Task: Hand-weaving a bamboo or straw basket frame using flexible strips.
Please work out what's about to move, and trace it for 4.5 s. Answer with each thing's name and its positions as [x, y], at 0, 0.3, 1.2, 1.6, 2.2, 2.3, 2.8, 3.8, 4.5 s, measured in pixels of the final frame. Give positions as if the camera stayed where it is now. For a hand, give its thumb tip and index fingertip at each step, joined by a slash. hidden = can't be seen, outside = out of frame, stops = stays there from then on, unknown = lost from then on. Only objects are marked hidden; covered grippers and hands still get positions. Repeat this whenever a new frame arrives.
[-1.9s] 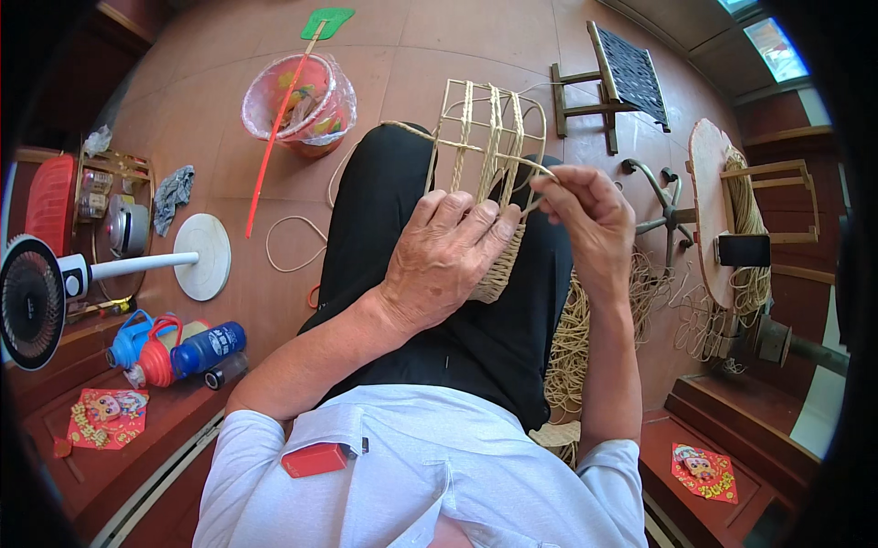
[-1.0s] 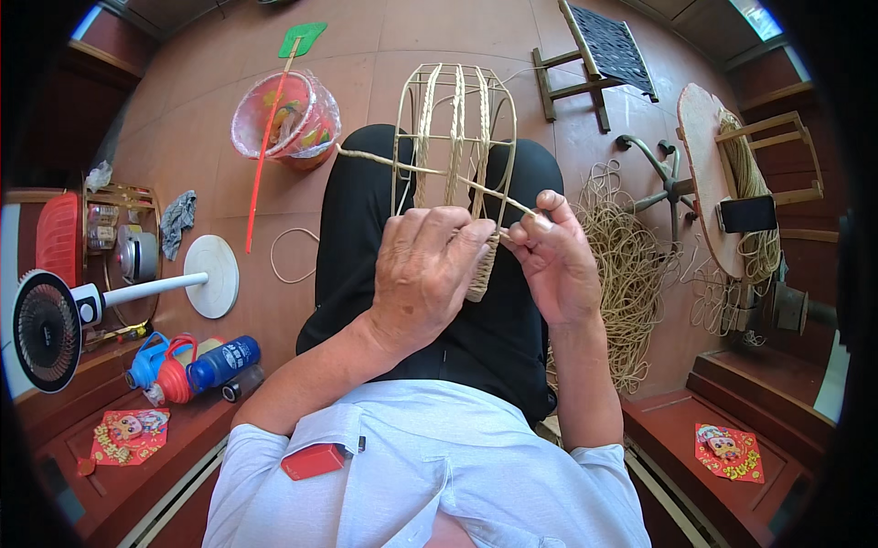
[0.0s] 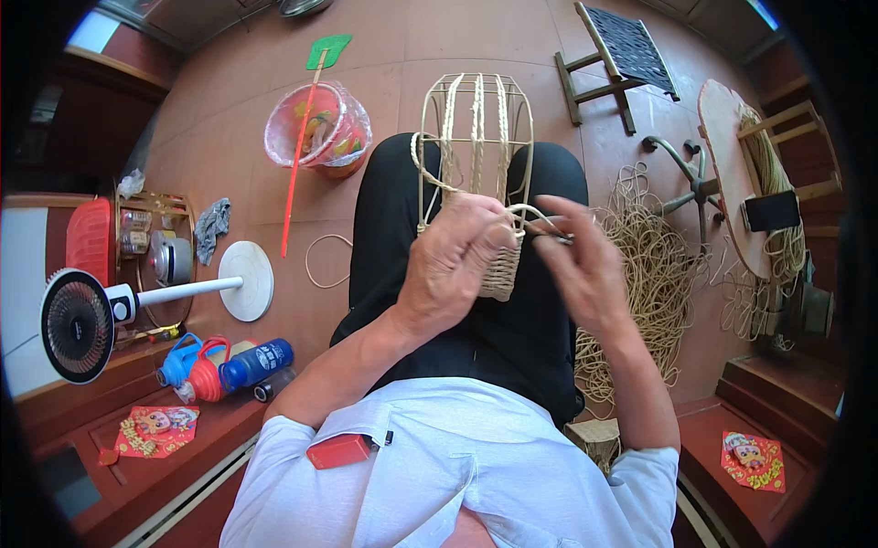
long straw weaving cord: [532, 212] [574, 218] [549, 203] [531, 185] [534, 183] [535, 181] [571, 161] [586, 199] [551, 211]
left hand: [508, 232]/[510, 237] [486, 207]/[497, 235] [494, 196]/[506, 222] [504, 187]/[514, 218] [500, 189]/[507, 214] [503, 187]/[508, 210] [557, 189]/[548, 190] [532, 198]/[529, 200] [489, 194]/[485, 206]
right hand: [558, 243]/[558, 208] [656, 254]/[658, 228] [610, 247]/[608, 225] [656, 269]/[658, 244] [537, 225]/[539, 203] [535, 223]/[538, 200] [535, 216]/[542, 186] [715, 364]/[710, 360] [621, 244]/[618, 218]

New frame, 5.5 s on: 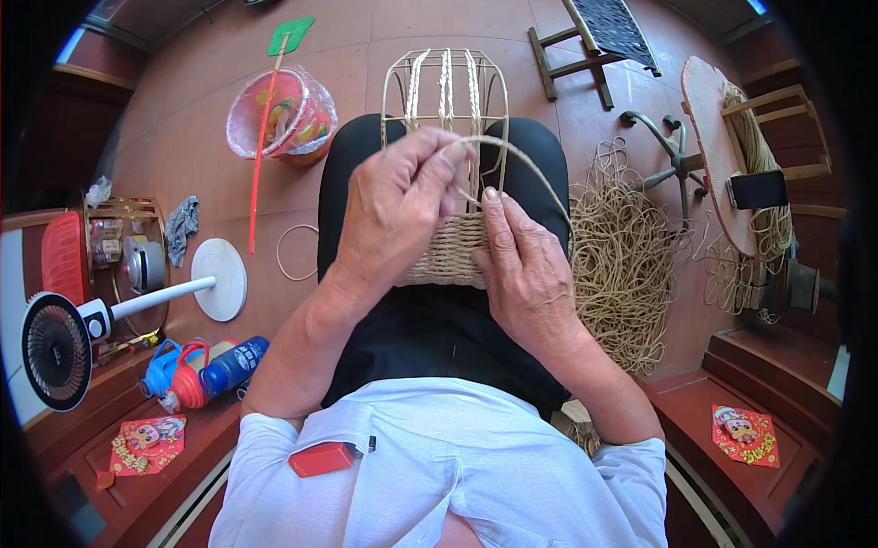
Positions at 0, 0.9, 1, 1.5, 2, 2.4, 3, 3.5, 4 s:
partly woven wire basket frame: [446, 171] [450, 167] [450, 168] [448, 166] [452, 166] [455, 165] [433, 142] [447, 147] [444, 145]
long straw weaving cord: [501, 144] [526, 176] [521, 181] [416, 147] [463, 158] [454, 154] [282, 214] [380, 197] [346, 202]
left hand: [461, 157]/[463, 161] [483, 185]/[492, 158] [470, 195]/[483, 159] [365, 137]/[359, 139] [430, 182]/[424, 166] [425, 196]/[425, 156] [149, 208]/[158, 202] [348, 202]/[352, 196] [315, 199]/[314, 198]
right hand: [480, 251]/[490, 189] [467, 256]/[487, 203] [468, 255]/[486, 202] [441, 255]/[437, 195] [430, 268]/[436, 203] [433, 262]/[437, 202] [384, 220]/[401, 229] [379, 215]/[398, 221] [374, 213]/[393, 219]

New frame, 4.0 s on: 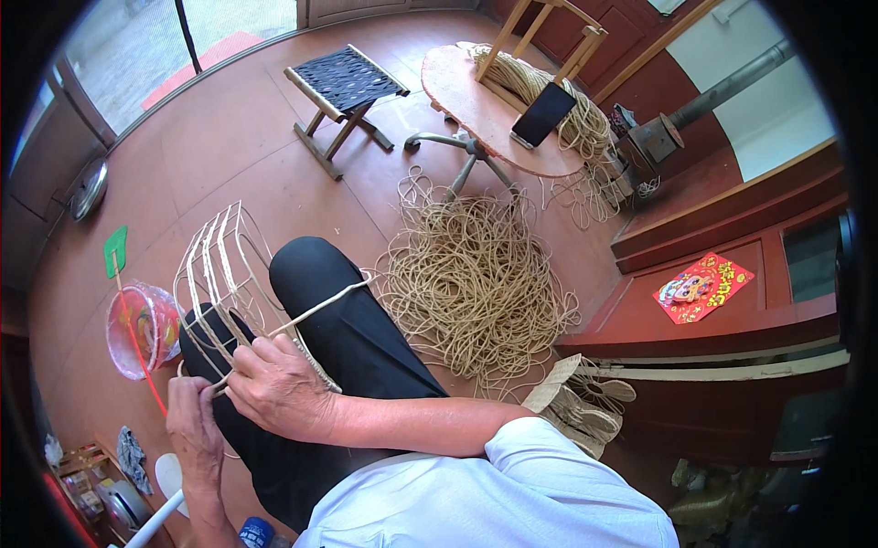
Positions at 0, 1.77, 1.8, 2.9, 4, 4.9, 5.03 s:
partly woven wire basket frame: [244, 308] [248, 313] [247, 313] [247, 326] [254, 325] stops
long straw weaving cord: [219, 385] [231, 383] [231, 385] [212, 349] [297, 313] [216, 277] [225, 280]
left hand: [198, 395]/[196, 395] [214, 406]/[204, 386] [224, 400]/[217, 382] [242, 374]/[244, 354] [261, 370]/[254, 363] [270, 364]/[261, 354] [271, 367]/[258, 354]
right hand: [232, 390]/[246, 386] [250, 381]/[258, 381] [250, 381]/[259, 381] [267, 363]/[244, 352] [334, 274]/[347, 299] [276, 331]/[229, 273] [288, 340]/[255, 277]

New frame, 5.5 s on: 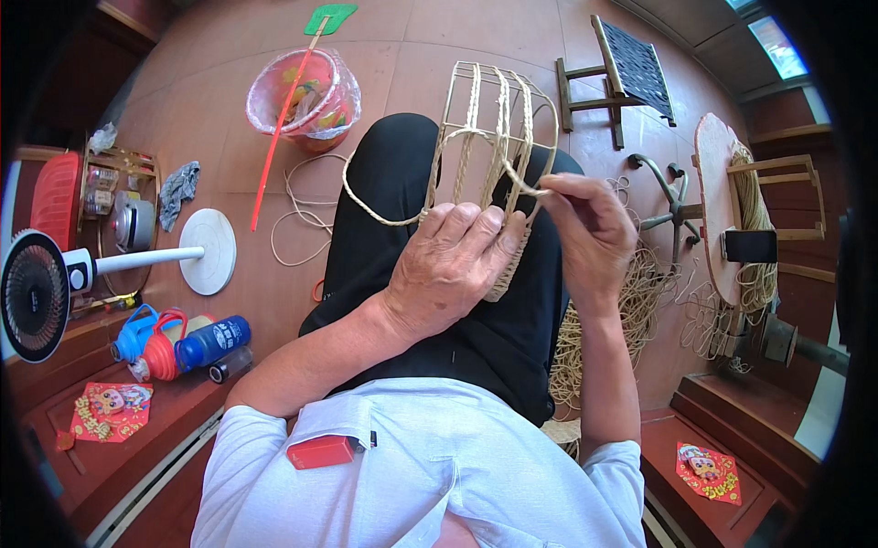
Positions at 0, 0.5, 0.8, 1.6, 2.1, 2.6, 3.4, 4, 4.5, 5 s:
long straw weaving cord: [514, 175] [512, 181] [544, 188] [537, 225] [608, 275] [544, 240] [549, 206] [520, 198] [497, 175] [492, 182]
left hand: [488, 250]/[516, 215] [500, 242]/[518, 220] [531, 241]/[538, 225] [510, 245]/[521, 235] [508, 227]/[508, 220] [503, 213]/[502, 208] [532, 199]/[528, 176] [480, 208]/[501, 175] [472, 165]/[473, 151] [462, 192]/[468, 169]
right hand: [548, 197]/[553, 178] [545, 209]/[550, 179] [602, 231]/[597, 199] [624, 264]/[637, 234] [713, 348]/[711, 341] [593, 302]/[596, 278] [533, 242]/[535, 216] [514, 234]/[518, 212] [465, 247]/[470, 204] [457, 241]/[465, 211]

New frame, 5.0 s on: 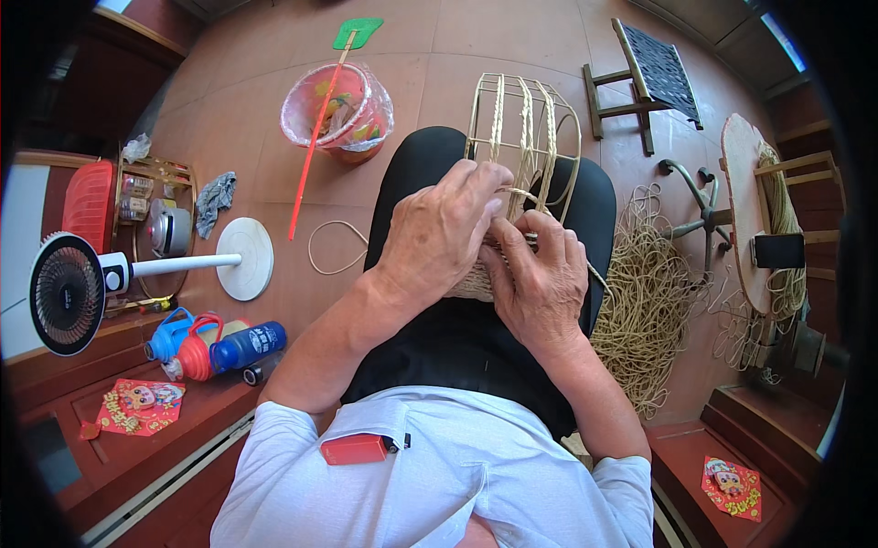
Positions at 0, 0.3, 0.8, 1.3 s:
long straw weaving cord: [521, 193] [501, 203] [337, 201] [419, 198]
left hand: [493, 204]/[498, 181] [456, 219]/[465, 175] [245, 184]/[243, 163] [398, 206]/[410, 168]
right hand: [489, 252]/[496, 222] [486, 251]/[493, 223] [446, 223]/[457, 215] [443, 219]/[460, 188]

